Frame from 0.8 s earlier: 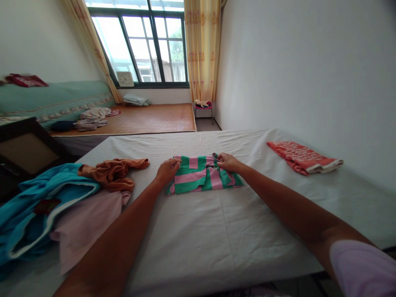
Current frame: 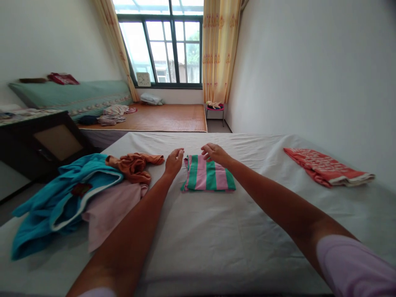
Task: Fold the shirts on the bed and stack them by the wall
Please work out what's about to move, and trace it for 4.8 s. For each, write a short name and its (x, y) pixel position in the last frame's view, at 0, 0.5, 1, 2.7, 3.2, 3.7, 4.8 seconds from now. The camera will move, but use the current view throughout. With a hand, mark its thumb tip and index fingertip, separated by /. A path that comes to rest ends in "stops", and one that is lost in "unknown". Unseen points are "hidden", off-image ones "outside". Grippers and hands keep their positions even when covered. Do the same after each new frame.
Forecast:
green and pink striped shirt: (209, 174) (211, 174) (212, 172) (331, 162) stops
orange cartoon T-shirt: (134, 166) (134, 166) (134, 166) (134, 166) (169, 153) (223, 163) (226, 171)
left hand: (183, 152)/(186, 150) (207, 172)/(206, 163) (205, 168)/(206, 164) (191, 173)/(195, 170) (173, 131)/(173, 134) (207, 150)/(208, 153) (187, 152)/(185, 150)
right hand: (202, 149)/(201, 153) (218, 166)/(212, 161) (218, 165)/(220, 166) (237, 170)/(229, 167) (231, 171)/(226, 170) (244, 158)/(240, 152) (261, 150)/(264, 148)

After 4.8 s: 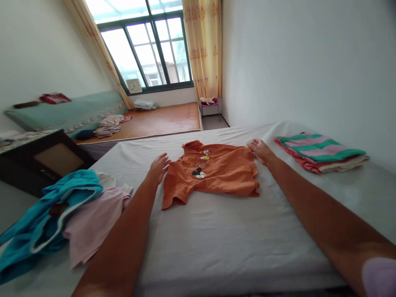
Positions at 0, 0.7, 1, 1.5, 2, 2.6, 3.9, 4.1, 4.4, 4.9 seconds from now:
orange cartoon T-shirt: (212, 171) (216, 172) (214, 171) (211, 173) (207, 170) (207, 168) (207, 184) (208, 185) (208, 185) (206, 183)
left hand: (169, 157)/(168, 154) (168, 172)/(172, 174) (181, 159)/(179, 157) (180, 158)/(181, 158) (166, 154)/(167, 151) (166, 196)/(171, 197) (162, 171)/(164, 168) (162, 168)/(163, 162) (163, 165)/(168, 159) (158, 165)/(162, 162)
right hand: (245, 145)/(248, 141) (248, 154)/(247, 152) (235, 147)/(235, 143) (193, 149)/(194, 146) (205, 138)/(207, 138) (254, 176)/(246, 177) (232, 150)/(233, 145) stops

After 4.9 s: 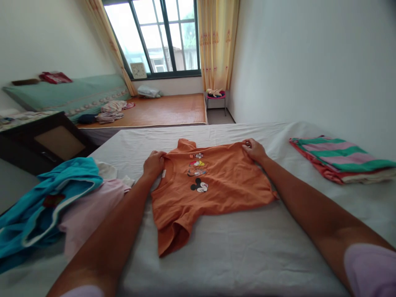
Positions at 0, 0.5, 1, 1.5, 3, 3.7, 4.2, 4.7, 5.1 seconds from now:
left hand: (162, 158)/(166, 155) (202, 190)/(206, 188) (198, 214)/(206, 213) (173, 241)/(184, 228) unknown
right hand: (243, 145)/(243, 142) (246, 147)/(246, 143) (270, 196)/(275, 193) (293, 214)/(283, 202) (262, 175)/(258, 174) (239, 151)/(240, 146) (246, 157)/(243, 152) (236, 164)/(226, 164) (217, 183)/(210, 174)

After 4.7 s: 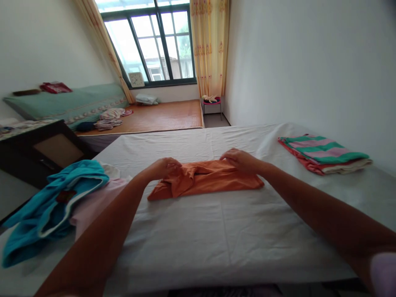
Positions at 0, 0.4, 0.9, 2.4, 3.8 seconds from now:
orange cartoon T-shirt: (205, 179) (202, 177) (200, 175) (197, 177) (180, 179)
left hand: (177, 168)/(181, 168) (164, 164)/(164, 164) (166, 161)/(166, 158) (168, 155)/(175, 154) (179, 172)/(180, 164)
right hand: (229, 160)/(221, 161) (213, 178)/(207, 171) (217, 172)/(210, 169) (230, 155)/(230, 144) (199, 168)/(205, 156)

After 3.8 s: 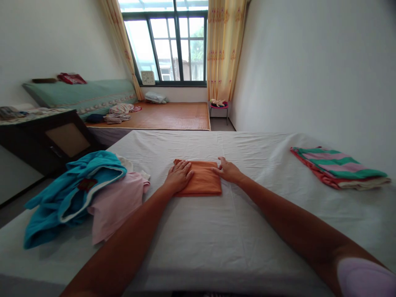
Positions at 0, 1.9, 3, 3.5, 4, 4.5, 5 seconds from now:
orange cartoon T-shirt: (198, 178) (344, 161) stops
pink T-shirt: (118, 202) (118, 202) (210, 159) (217, 156) (217, 173) (217, 187) (232, 180)
left hand: (193, 171)/(192, 164) (192, 173)/(193, 167) (197, 126)/(201, 128) (177, 129)/(188, 134) unknown
right hand: (212, 169)/(218, 158) (287, 164)/(286, 162) (226, 168)/(222, 156) (249, 150)/(246, 143) (251, 158)/(242, 158) (233, 161)/(231, 161) (259, 148)/(258, 144)

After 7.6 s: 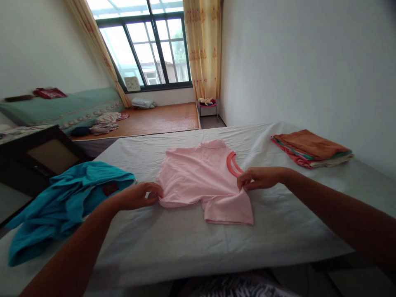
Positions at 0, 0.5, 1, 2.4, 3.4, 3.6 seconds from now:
pink T-shirt: (201, 177) (196, 164) (199, 171) (201, 173) (199, 176) (199, 177)
left hand: (158, 197)/(163, 197) (166, 163)/(165, 158) unknown
right hand: (245, 190)/(244, 191) (230, 159)/(229, 156) (243, 169)/(246, 176) (216, 140)/(220, 142) (218, 171)/(220, 167) (220, 165)/(216, 166)

